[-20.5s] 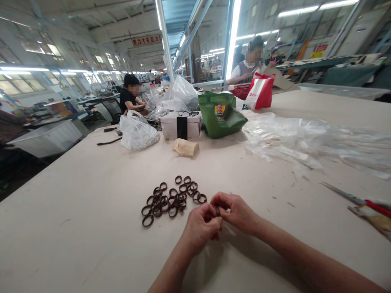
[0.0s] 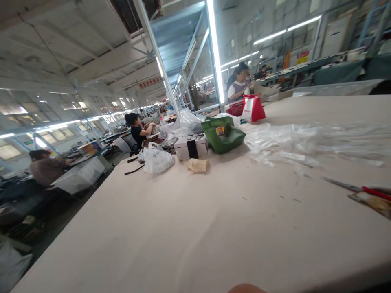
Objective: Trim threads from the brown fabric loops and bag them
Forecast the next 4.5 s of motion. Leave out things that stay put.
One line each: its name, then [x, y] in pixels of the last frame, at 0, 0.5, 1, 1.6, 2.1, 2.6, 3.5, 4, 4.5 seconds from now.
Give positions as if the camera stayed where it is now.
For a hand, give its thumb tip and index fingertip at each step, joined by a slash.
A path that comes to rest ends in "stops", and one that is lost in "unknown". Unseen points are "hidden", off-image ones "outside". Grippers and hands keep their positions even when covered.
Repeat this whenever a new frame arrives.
green and brown cardboard box: hidden hidden [92, 208] [131, 194] [138, 192] [139, 194] [141, 196] stops
large heap of brown loops: hidden hidden [97, 211] [143, 195] [172, 207] [179, 204] [185, 201] [190, 203] hidden

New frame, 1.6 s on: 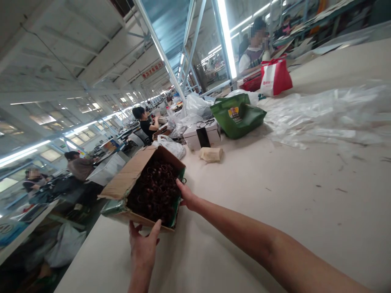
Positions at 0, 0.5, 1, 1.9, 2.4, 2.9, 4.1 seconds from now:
green and brown cardboard box: [145, 190] [151, 188] [152, 189] [154, 193] stops
large heap of brown loops: [156, 191] [187, 201] [192, 199] [199, 195] [205, 196] hidden [220, 196]
right hand: [176, 179]/[172, 183] [191, 175]/[184, 179] [207, 202]/[201, 198] [271, 185]/[265, 172] [270, 179]/[266, 173] stops

